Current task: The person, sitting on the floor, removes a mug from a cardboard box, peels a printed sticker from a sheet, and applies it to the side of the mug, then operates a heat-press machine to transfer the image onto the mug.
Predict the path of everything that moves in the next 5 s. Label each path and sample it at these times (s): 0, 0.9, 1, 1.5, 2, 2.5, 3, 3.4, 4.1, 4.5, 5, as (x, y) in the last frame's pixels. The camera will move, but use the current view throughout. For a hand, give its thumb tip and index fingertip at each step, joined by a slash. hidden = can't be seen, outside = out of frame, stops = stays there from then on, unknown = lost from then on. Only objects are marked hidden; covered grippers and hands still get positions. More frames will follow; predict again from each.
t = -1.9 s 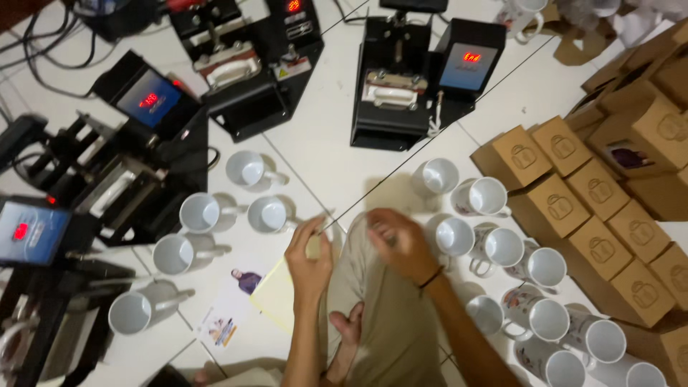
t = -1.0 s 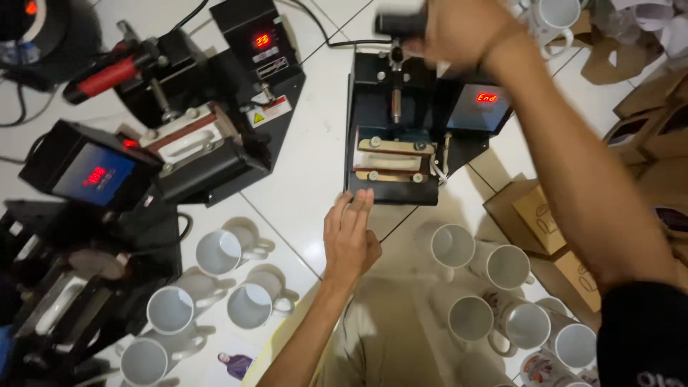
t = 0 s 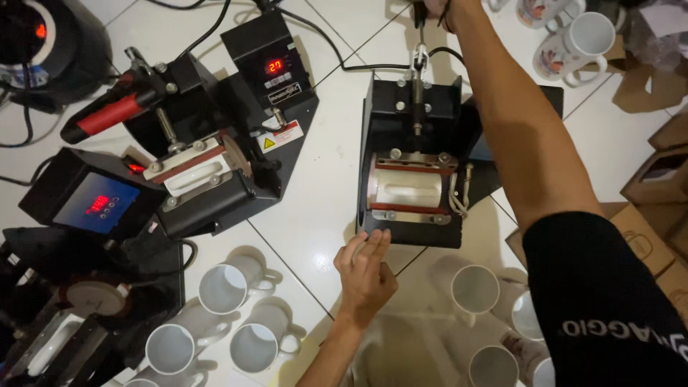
white ceramic mug: (406, 188) (386, 182) (379, 181) (328, 183) outside outside outside outside outside stops
left hand: (367, 268)/(388, 242) (371, 269)/(384, 239) (373, 270)/(384, 240) (376, 287)/(380, 244) outside outside outside outside outside outside outside

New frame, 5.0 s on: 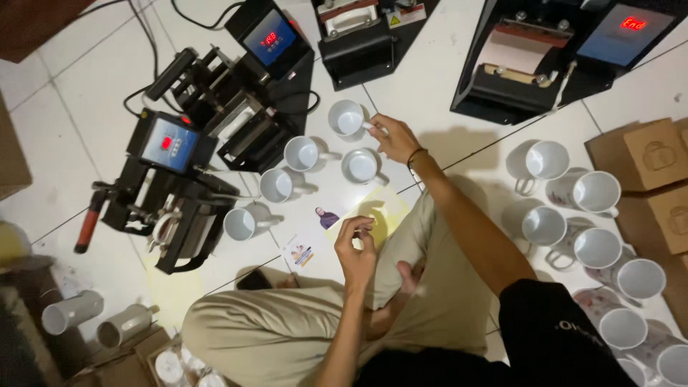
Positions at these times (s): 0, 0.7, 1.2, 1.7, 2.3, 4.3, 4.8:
white ceramic mug: (346, 118) (616, 57) (568, 66) (558, 65) (506, 55) (513, 69) (513, 69)
left hand: (366, 238)/(375, 227) (467, 146)/(495, 93) (479, 151)/(493, 95) (479, 151)/(494, 94) (477, 153)/(491, 96) (475, 136)/(496, 100) (476, 134)/(497, 96)
right hand: (370, 134)/(367, 131) (647, 73)/(639, 71) (594, 74)/(591, 67) (581, 72)/(577, 67) (523, 55)/(524, 54) unknown

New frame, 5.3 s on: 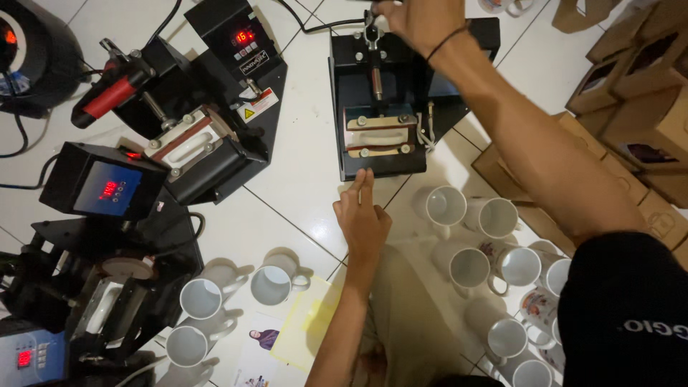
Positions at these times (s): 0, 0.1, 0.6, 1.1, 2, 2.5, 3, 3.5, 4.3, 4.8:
black heat-press lever handle: (387, 5) (377, 10) (381, 41) (381, 41) (381, 41) (381, 41) (381, 41) (381, 41) hidden hidden
left hand: (369, 213)/(370, 178) (368, 215)/(370, 178) (364, 215)/(367, 177) (369, 215)/(371, 178) (367, 212)/(371, 179) (368, 213)/(372, 179) (368, 215)/(370, 178) (353, 292)/(348, 247) outside outside
right hand: (367, 6)/(406, 26) (378, 29)/(398, 30) (426, 42)/(414, 28) (459, 120)/(471, 82) (464, 126)/(471, 80) (465, 129)/(471, 79) (468, 140)/(476, 86) (396, 309)/(386, 282) (356, 325)/(341, 311) outside

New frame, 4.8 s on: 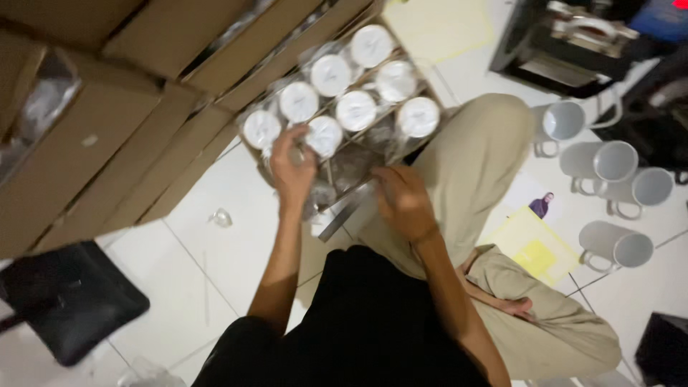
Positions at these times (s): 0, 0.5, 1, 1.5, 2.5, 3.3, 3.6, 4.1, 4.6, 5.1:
white ceramic mug: (356, 111) (356, 111) (340, 127) (363, 182) (475, 149) (506, 254) (547, 302) (537, 298) (521, 288) (537, 293)
clear plastic bag: (356, 113) (356, 113) (343, 124) (373, 154) (308, 135) hidden hidden hidden hidden hidden
printed transfer paper: (532, 204) (532, 204) (532, 204) (532, 204) (532, 204) (532, 204) (532, 204) (532, 204) (530, 203) (545, 198)
left hand: (308, 157)/(313, 137) (303, 159)/(279, 131) (284, 141)/(294, 141) (341, 172)/(340, 159) (291, 119)/(266, 123) (476, 171)/(479, 167) (539, 223)/(569, 195) (514, 222)/(543, 193) (516, 220)/(551, 191) (532, 213)/(536, 208)
right hand: (384, 188)/(380, 178) (385, 125)/(381, 113) (372, 147)/(369, 139) (409, 181)/(404, 171) (515, 188)/(483, 209) (512, 274)/(496, 296) (541, 322)/(527, 338) (540, 315)/(526, 334) (522, 308)/(511, 324) (538, 312)/(526, 325)

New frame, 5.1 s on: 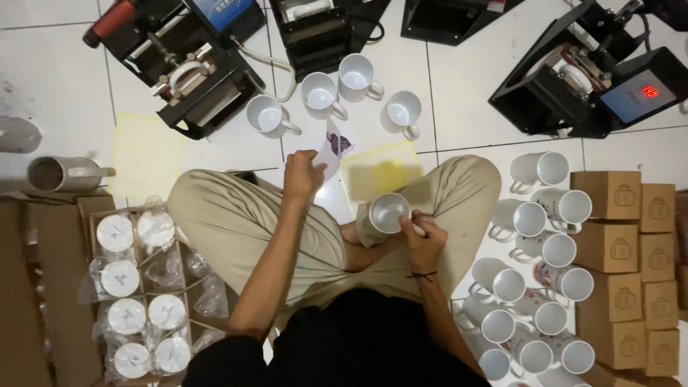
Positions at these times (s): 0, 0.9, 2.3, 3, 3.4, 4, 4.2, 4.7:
white ceramic mug: (388, 214) (377, 189) (362, 203) (353, 199) (349, 202) (344, 200) (344, 194) (341, 183)
printed transfer paper: (328, 154) (366, 203) (350, 212) (342, 209) (339, 212) (336, 209) (336, 204) (334, 193)
left hand: (328, 175)/(325, 170) (374, 201)/(365, 153) (365, 209)/(357, 181) (350, 220)/(344, 178) (348, 214)/(353, 183) (348, 219)/(350, 183) (350, 216)/(349, 178) (360, 210)/(346, 171)
right hand: (402, 224)/(410, 239) (412, 183)/(398, 193) (368, 234)/(395, 190) (355, 236)/(388, 199) (354, 236)/(381, 199) (353, 234)/(374, 199) (355, 232)/(373, 198) (343, 227)/(376, 181)

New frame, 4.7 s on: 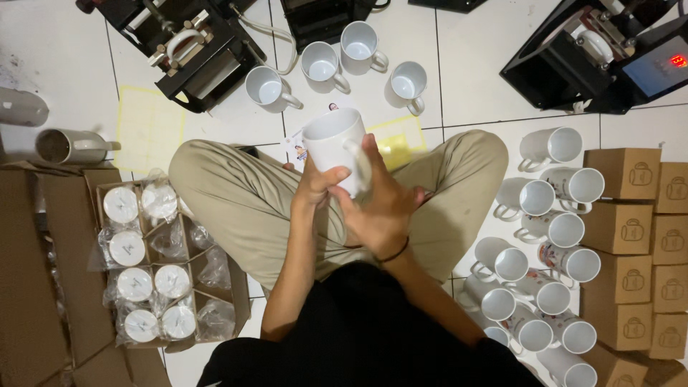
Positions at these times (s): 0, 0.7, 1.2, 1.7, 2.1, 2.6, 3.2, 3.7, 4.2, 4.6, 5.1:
white ceramic mug: (337, 148) (339, 147) (383, 153) (378, 156) (392, 127) hidden hidden hidden hidden hidden hidden
printed transfer paper: (330, 159) (336, 159) (377, 166) (373, 168) (387, 139) hidden hidden hidden hidden hidden hidden
left hand: (358, 178)/(345, 139) (362, 181)/(345, 152) (386, 186)/(381, 138) (375, 190)/(370, 134) (425, 70)/(422, 18) (437, 10)/outside (438, 13)/outside (441, 0)/outside (442, 16)/outside (441, 18)/outside (449, 30)/outside
right hand: (340, 195)/(373, 146) (354, 190)/(365, 154) (373, 183)/(387, 140) (373, 187)/(378, 147) (425, 75)/(450, 21) outside outside outside outside outside outside

